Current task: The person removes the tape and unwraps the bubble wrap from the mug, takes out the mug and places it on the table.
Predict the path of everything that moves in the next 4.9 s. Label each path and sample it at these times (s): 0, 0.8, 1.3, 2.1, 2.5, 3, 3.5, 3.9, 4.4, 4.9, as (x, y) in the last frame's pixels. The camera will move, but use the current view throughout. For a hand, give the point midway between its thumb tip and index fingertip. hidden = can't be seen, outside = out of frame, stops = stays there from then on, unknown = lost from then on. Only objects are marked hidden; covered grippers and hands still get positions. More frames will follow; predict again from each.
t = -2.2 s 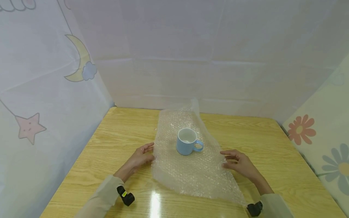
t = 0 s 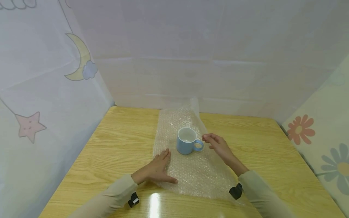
light blue mug: (187, 141) (187, 141) (187, 141) (187, 141) (186, 141) (185, 141) (186, 142) (189, 142) (197, 139) (208, 135)
right hand: (208, 137) (203, 141) (202, 143) (201, 144) (201, 145) (200, 143) (200, 145) (204, 146) (213, 143) (225, 140)

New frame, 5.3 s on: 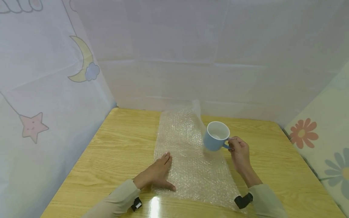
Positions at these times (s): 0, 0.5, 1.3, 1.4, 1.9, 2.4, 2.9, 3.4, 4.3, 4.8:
light blue mug: (216, 136) (225, 134) (233, 135) (234, 136) (233, 139) (233, 141) (232, 142) (232, 143) (231, 141) (230, 139)
left hand: (177, 174) (177, 174) (172, 169) (171, 169) (170, 173) stops
right hand: (234, 143) (244, 142) (250, 142) (251, 143) (250, 146) (250, 148) (248, 148) (248, 148) (247, 147) (245, 145)

